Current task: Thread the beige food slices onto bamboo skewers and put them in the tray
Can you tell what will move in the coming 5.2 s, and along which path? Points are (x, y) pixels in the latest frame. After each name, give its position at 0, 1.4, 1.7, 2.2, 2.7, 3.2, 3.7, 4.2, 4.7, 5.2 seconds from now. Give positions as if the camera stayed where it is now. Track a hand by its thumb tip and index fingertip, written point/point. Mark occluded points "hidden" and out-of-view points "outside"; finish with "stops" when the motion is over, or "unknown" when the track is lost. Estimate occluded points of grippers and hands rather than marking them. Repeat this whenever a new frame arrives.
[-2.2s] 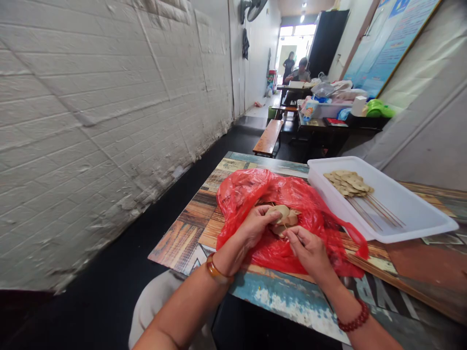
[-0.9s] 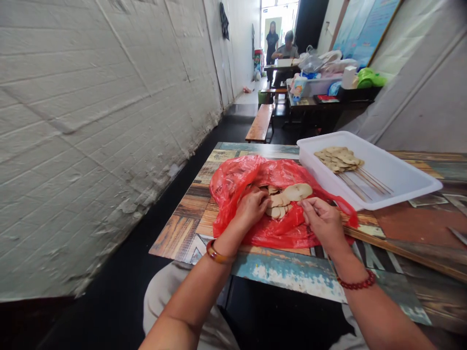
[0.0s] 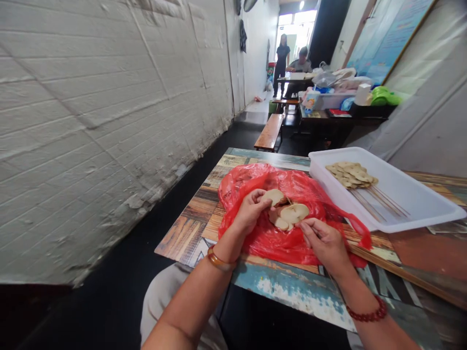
bamboo skewer with beige slices: (295, 214) (286, 218) (287, 217) (286, 218) (285, 218) (283, 219) (284, 219) (283, 218) (283, 218) (287, 215)
left hand: (274, 200)/(269, 198) (272, 201)/(272, 199) (272, 202)/(271, 200) (276, 204)/(269, 201) (274, 201)/(272, 207) (271, 200)/(271, 205) (274, 202)/(271, 208) (275, 202)/(273, 206) (275, 203)/(275, 209) (278, 203)/(280, 202)
right hand: (301, 225)/(298, 233) (292, 227)/(289, 234) (292, 227)/(288, 235) (291, 227)/(288, 232) (291, 228)/(286, 231) (291, 229)/(286, 231) (290, 229)/(286, 231) (290, 228)/(286, 233) (288, 227)/(287, 236) (291, 222)/(287, 230)

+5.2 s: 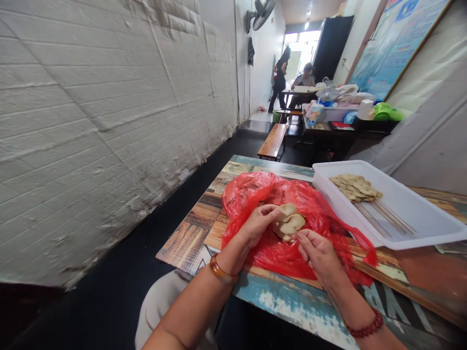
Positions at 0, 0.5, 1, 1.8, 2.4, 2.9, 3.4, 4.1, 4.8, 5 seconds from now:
bamboo skewer with beige slices: (293, 226) (289, 226) (283, 224) (283, 223) (283, 224) (287, 224) (290, 226) (311, 217) (305, 222) (292, 228)
round beige food slice: (287, 211) (286, 212) (278, 216) (279, 213) (279, 215) (284, 217) (288, 219) (310, 206) (302, 212) (288, 221)
left hand: (284, 212)/(286, 212) (285, 216)/(283, 214) (275, 206)/(277, 208) (277, 208)/(281, 207) (278, 209)/(281, 209) (284, 213)/(287, 215) (285, 213)/(288, 216) (292, 226)/(290, 222) (276, 204)/(271, 201) (268, 199)/(266, 196)
right hand: (297, 232)/(292, 241) (295, 233)/(290, 241) (290, 237)/(286, 241) stops

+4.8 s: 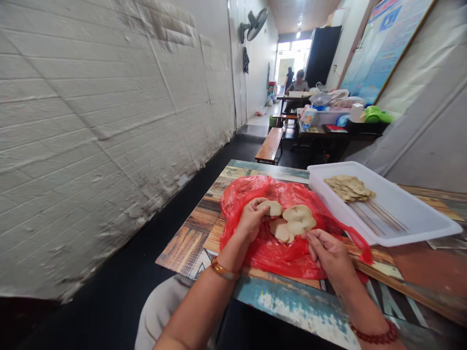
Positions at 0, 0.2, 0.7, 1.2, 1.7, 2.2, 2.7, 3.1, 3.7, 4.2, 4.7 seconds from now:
bamboo skewer with beige slices: (301, 223) (288, 229) (284, 232) (286, 231) (303, 221) (305, 219) (305, 219) (304, 220) (298, 223) (287, 232) (284, 235)
round beige food slice: (297, 213) (285, 222) (280, 225) (283, 223) (299, 211) (301, 211) (302, 211) (301, 211) (295, 215) (283, 224) (279, 227)
left hand: (272, 206)/(268, 203) (265, 202)/(263, 199) (265, 203)/(261, 198) (266, 204)/(263, 199) (274, 219)/(279, 217) (277, 226)/(280, 216) (273, 217)/(275, 222) (265, 204)/(269, 207) (271, 212)/(268, 205) (270, 212)/(269, 201) (264, 207)/(265, 205)
right hand: (307, 235)/(303, 240) (297, 240)/(296, 249) (292, 242)/(291, 252) (294, 242)/(294, 252) (308, 232)/(303, 236) (310, 231)/(306, 236) (311, 231)/(305, 235) (310, 232)/(305, 235) (305, 237)/(302, 241) (296, 243)/(293, 250) (293, 247)/(292, 254)

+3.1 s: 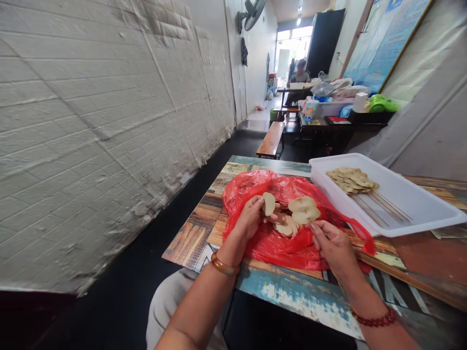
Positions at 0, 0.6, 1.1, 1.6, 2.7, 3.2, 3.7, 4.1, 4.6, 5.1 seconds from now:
bamboo skewer with beige slices: (305, 213) (299, 216) (288, 225) (286, 229) (286, 227) stops
round beige food slice: (302, 204) (296, 208) (284, 218) (281, 220) stops
left hand: (267, 198)/(270, 202) (272, 206)/(270, 199) (271, 206)/(271, 195) (265, 201)/(266, 200) (267, 202)/(268, 200) (269, 205)/(271, 201) (268, 202)/(267, 200) stops
right hand: (311, 225)/(306, 228) (306, 229)/(303, 233) (297, 236)/(295, 242) (295, 239)/(294, 246) stops

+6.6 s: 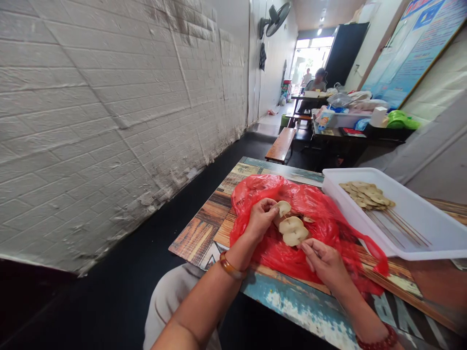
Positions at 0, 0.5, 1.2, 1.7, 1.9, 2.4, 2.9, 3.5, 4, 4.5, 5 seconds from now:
bamboo skewer with beige slices: (294, 233) (294, 232) (295, 233) (298, 232) (298, 231) (292, 227) (296, 214) (295, 214) (297, 220) (293, 222) (290, 224)
round beige food slice: (290, 226) (291, 225) (291, 225) (295, 223) (296, 221) (288, 216) (292, 207) (293, 208) (295, 212) (288, 214) (287, 217)
small beige food slice: (283, 208) (284, 208) (285, 210) (289, 212) (286, 211) (286, 204) (285, 198) (286, 197) (286, 195) (284, 198) (280, 203)
left hand: (282, 210)/(279, 208) (284, 209)/(283, 208) (286, 211)/(284, 217) (288, 212)/(287, 218) (292, 217)/(294, 213) unknown
right hand: (302, 244)/(301, 254) (303, 243)/(301, 253) (303, 244)/(300, 252) (305, 242)/(300, 249) (306, 239)/(301, 247) (305, 241)/(299, 245) (306, 237)/(299, 244) (308, 237)/(301, 245) (308, 236)/(302, 245) (305, 239)/(300, 250) (303, 241)/(299, 252)

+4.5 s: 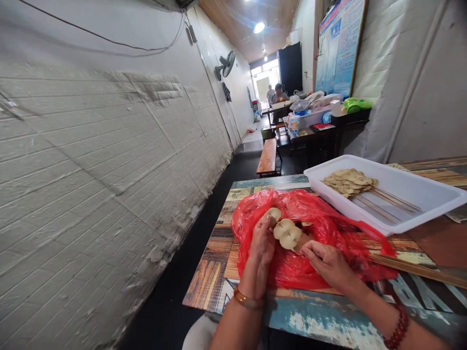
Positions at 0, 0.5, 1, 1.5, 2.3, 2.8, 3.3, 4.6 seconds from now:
left hand: (270, 217)/(273, 218) (276, 220)/(277, 221) (280, 221)/(284, 218) (293, 231)/(292, 223) (295, 231)/(292, 222) (286, 226)/(286, 220) (283, 226)/(283, 225) (274, 222)/(275, 223)

